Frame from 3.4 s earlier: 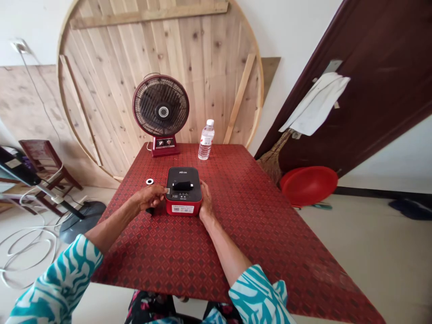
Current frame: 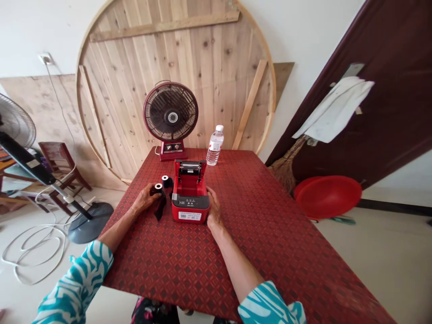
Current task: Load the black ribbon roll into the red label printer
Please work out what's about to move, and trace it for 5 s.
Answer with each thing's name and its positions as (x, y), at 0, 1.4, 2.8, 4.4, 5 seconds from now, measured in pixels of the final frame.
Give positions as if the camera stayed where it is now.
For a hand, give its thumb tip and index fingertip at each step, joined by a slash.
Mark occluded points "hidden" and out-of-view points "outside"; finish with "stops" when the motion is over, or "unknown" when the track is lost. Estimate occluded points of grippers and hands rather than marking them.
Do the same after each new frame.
black ribbon roll with white core: (158, 189) (191, 191) hidden (190, 190) (196, 188)
left hand: (161, 195)/(159, 188) (184, 203)/(195, 206) (176, 195)/(170, 196) (190, 189)/(191, 192) (193, 187)/(199, 184)
right hand: (208, 192)/(205, 187) (211, 167)/(205, 160) (209, 189)/(205, 183) (209, 190)/(204, 184) unknown

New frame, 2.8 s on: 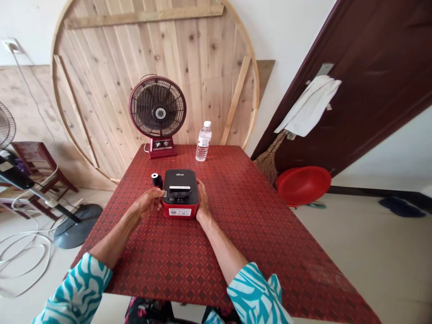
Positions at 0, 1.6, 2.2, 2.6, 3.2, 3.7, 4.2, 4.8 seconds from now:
black ribbon roll with white core: (156, 179) (156, 179) (156, 179) (156, 179) (157, 179) (178, 179) (179, 186) hidden
black ribbon roll with white core: hidden (179, 186) (185, 184) (149, 183) (152, 192) stops
left hand: (167, 193)/(161, 194) (180, 186)/(181, 188) (183, 184)/(189, 181) (149, 184)/(147, 179) (159, 183)/(159, 177) (174, 183)/(177, 176) (180, 189)/(185, 187) (181, 207)/(189, 204)

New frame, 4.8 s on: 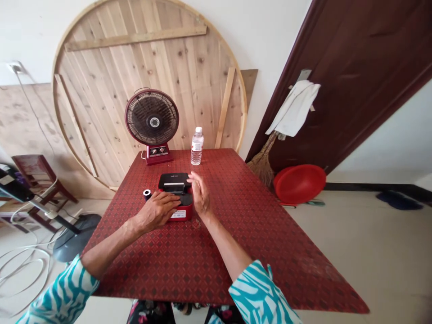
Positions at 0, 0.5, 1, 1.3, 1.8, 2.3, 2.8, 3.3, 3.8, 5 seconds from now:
black ribbon roll with white core: hidden hidden hidden hidden (175, 187) (175, 188) (175, 188) (149, 171) (151, 181) (151, 181)
black ribbon roll with white core: (147, 194) (147, 194) (147, 194) (147, 194) (147, 194) (147, 194) (147, 194) (147, 194) (147, 194) (173, 191)
left hand: (176, 209)/(183, 205) (156, 197)/(167, 194) (162, 196)/(156, 201) (161, 198)/(154, 204) (161, 190)/(156, 195) (176, 188)/(181, 188) (175, 191)/(180, 190) (151, 173)/(150, 168) (145, 186)/(143, 181) (172, 191)/(176, 192)
right hand: (194, 182)/(190, 173) (194, 194)/(190, 182) (193, 186)/(191, 182) stops

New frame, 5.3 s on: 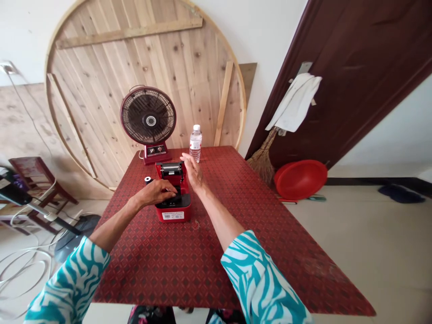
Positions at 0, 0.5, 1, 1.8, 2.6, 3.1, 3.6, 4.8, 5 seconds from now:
black ribbon roll with white core: (148, 181) (148, 181) (148, 181) (148, 181) (148, 181) (148, 181) (148, 181) (169, 183) (172, 187)
black ribbon roll with white core: (173, 192) hidden hidden (173, 192) (172, 190) (175, 186) (143, 190) (149, 200) (149, 200)
left hand: (174, 193)/(177, 193) (154, 193)/(164, 191) (154, 193)/(154, 195) (159, 199)/(153, 197) (171, 192)/(176, 191) (172, 189)/(181, 183) (146, 192)/(141, 186) (166, 187)/(169, 181) (172, 189)/(177, 186)
right hand: (187, 158)/(182, 154) (193, 190)/(189, 179) (200, 184)/(198, 178) (192, 188)/(188, 183) unknown

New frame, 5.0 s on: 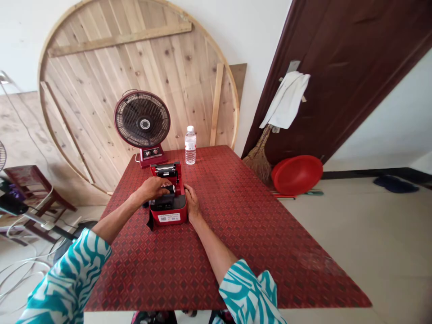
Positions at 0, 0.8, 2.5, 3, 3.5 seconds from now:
left hand: (168, 192)/(173, 188) (165, 198)/(166, 197) (155, 202)/(149, 207) (152, 193)/(152, 195) (168, 195)/(173, 193)
right hand: (186, 189)/(183, 185) (187, 178)/(182, 170) unknown

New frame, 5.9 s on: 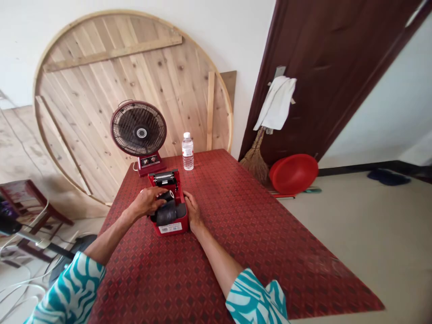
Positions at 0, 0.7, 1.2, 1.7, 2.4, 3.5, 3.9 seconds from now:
black ribbon roll with white core: (168, 196) (168, 206) hidden hidden hidden (171, 200) (171, 198)
left hand: (164, 201)/(170, 193) (170, 210)/(175, 210) (146, 210)/(159, 203) (150, 209)/(150, 211) (155, 210)/(151, 210) (170, 203)/(175, 203) (168, 201)/(174, 196)
right hand: (186, 197)/(182, 191) (182, 168)/(178, 164) (187, 202)/(182, 192) (192, 190)/(189, 185) (187, 195)/(185, 190) stops

